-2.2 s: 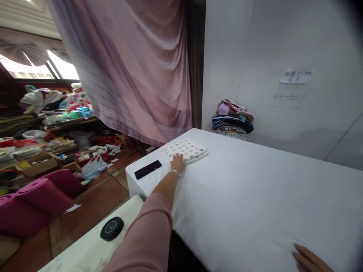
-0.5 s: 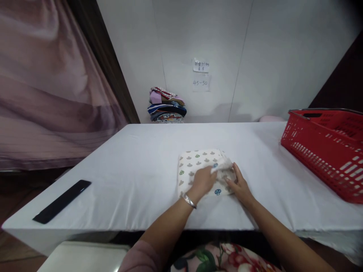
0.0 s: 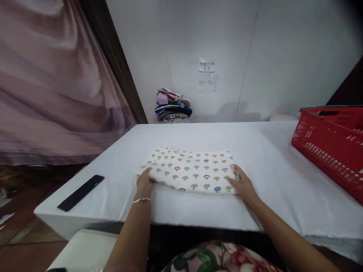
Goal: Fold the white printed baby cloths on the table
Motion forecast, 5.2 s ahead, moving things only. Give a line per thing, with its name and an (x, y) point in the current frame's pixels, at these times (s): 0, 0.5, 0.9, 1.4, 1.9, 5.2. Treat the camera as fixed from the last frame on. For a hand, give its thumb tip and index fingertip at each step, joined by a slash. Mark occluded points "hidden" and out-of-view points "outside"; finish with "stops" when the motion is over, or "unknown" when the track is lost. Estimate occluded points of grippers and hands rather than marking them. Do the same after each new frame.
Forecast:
white mushroom-print baby cloth: (191, 171) (213, 171) (215, 172) (207, 173) (207, 171) (218, 156)
left hand: (150, 166)/(148, 164) (160, 173)/(156, 169) (171, 167)/(166, 161) (194, 177)/(195, 176) (218, 191)/(221, 195) (173, 158)/(173, 157)

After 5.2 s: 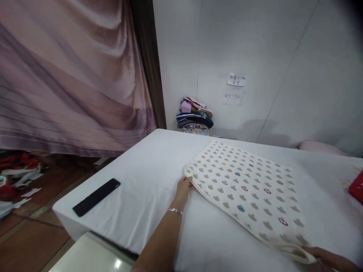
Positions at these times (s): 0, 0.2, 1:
white mushroom-print baby cloth: (250, 189) (245, 187) (242, 187)

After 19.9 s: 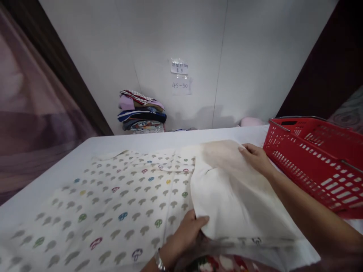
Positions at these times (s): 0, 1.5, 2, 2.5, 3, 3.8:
white mushroom-print baby cloth: (164, 201) (156, 213) (155, 215) (155, 203) (157, 204) (153, 207)
right hand: (240, 150)/(238, 153) (217, 242)/(206, 227) (217, 251)/(206, 237) (262, 238)/(253, 226) (276, 230)/(269, 220) (248, 232)/(242, 218)

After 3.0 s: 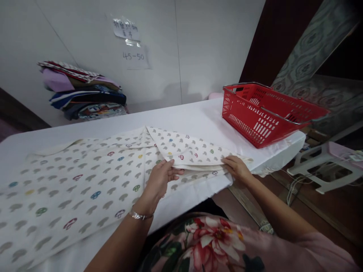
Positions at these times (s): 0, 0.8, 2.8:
white mushroom-print baby cloth: (125, 172) (121, 175) (154, 165)
left hand: (176, 161)/(174, 164) (172, 164)/(171, 166) (153, 133)/(155, 133)
right hand: (226, 165)/(222, 161) (208, 172)/(204, 165) unknown

